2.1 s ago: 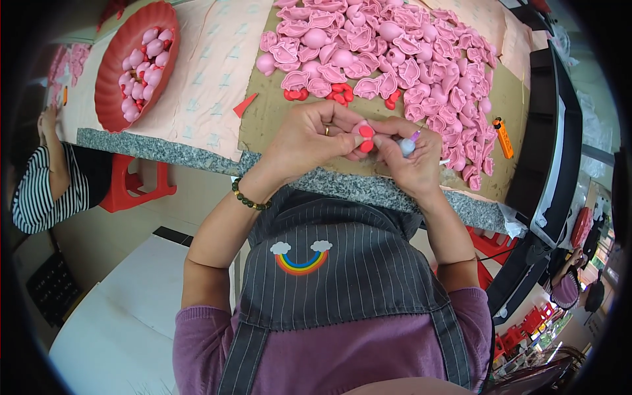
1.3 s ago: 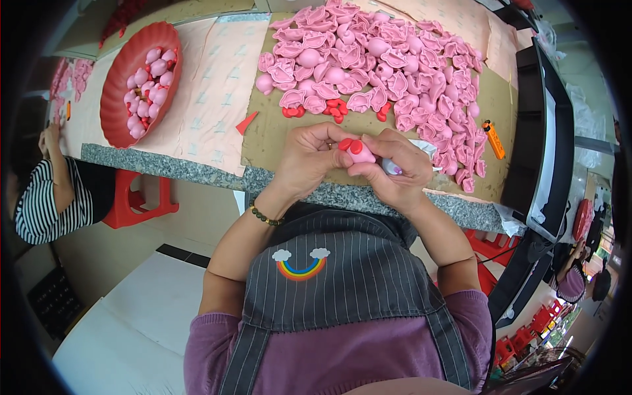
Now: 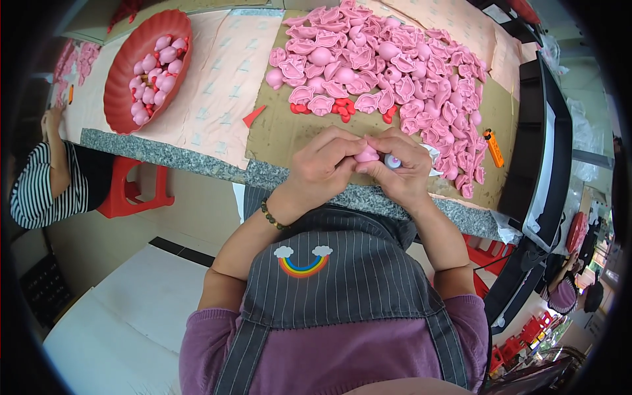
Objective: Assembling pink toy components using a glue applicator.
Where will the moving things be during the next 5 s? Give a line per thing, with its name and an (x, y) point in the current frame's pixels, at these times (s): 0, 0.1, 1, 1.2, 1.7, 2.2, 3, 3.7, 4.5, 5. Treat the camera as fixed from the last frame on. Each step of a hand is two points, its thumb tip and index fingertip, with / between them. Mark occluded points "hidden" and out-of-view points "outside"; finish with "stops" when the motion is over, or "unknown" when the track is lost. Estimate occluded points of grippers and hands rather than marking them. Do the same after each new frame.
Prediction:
small glue bottle with purple nozzle: (392, 161) (392, 161) (385, 171) (377, 173) (390, 140) (388, 123) (409, 146) (398, 152) (406, 155) (408, 152)
round pink toy with red feet: (366, 154) (367, 154) (363, 154) (360, 153) (170, 67) hidden hidden hidden hidden hidden
hollow pink toy shell: hidden hidden hidden hidden hidden hidden (348, 131) (359, 139) (370, 136) (373, 139)
small red toy feet piece: (390, 115) (390, 115) (390, 115) (390, 115) (390, 115) (387, 106) (366, 142) stops
left hand: (353, 154)/(362, 145) (353, 154)/(363, 146) (360, 162)/(363, 142) (360, 159)/(362, 145) (184, 65)/(179, 60) (292, 69)/(280, 60) (349, 132)/(355, 119) (353, 140)/(360, 132) (368, 139)/(373, 123) (376, 150)/(375, 122)
right hand: (357, 169)/(368, 143) (357, 169)/(368, 145) (352, 167)/(370, 150) (353, 167)/(374, 156) (389, 130)/(392, 119) (394, 125)/(395, 110) (376, 143)/(375, 136) (373, 144)/(373, 131) (383, 134)/(380, 122) (386, 143)/(384, 136)

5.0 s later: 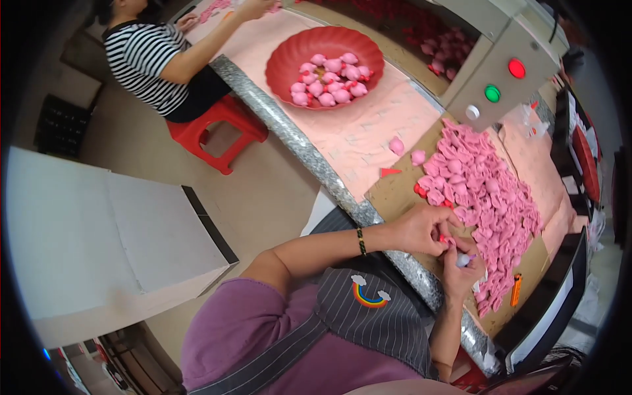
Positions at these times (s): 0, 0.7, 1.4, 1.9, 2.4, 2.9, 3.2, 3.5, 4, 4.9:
small glue bottle with purple nozzle: (463, 260) (462, 260) (472, 249) (489, 240) (478, 254) stops
hollow pink toy shell: (447, 238) (450, 239) (450, 219) (451, 220) stops
small red toy feet piece: (443, 239) (452, 235) (453, 219) stops
left hand: (446, 246)/(456, 227) (438, 242)/(452, 227) (441, 221)/(453, 210) stops
right hand: (452, 246)/(455, 240) (453, 243)/(456, 235) (457, 249)/(470, 227) (479, 244)/(489, 234) (467, 252)/(481, 248) (464, 250)/(478, 247) stops

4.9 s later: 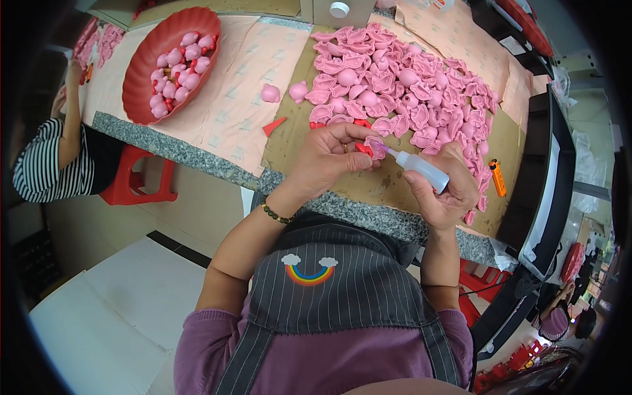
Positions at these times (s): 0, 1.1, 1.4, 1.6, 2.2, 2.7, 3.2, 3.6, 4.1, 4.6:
hollow pink toy shell: (375, 147) (369, 141) stops
small red toy feet piece: (364, 149) (358, 144) (356, 139) (356, 140) (356, 139) (355, 138) (356, 140) (359, 144) stops
left hand: (367, 158)/(374, 134) (363, 151)/(368, 127) (357, 146)/(364, 123) (358, 147)/(364, 124) (358, 147)/(363, 123) (358, 146)/(364, 123) (360, 148)/(366, 123) (363, 149)/(370, 126) stops
right hand: (404, 172)/(421, 161) (413, 170)/(427, 161) (417, 175)/(430, 164) (410, 176)/(424, 165) (412, 174)/(426, 165) (417, 173)/(429, 165) (416, 174)/(428, 165) (417, 171)/(430, 163) (418, 176)/(431, 167) (413, 177)/(427, 168)

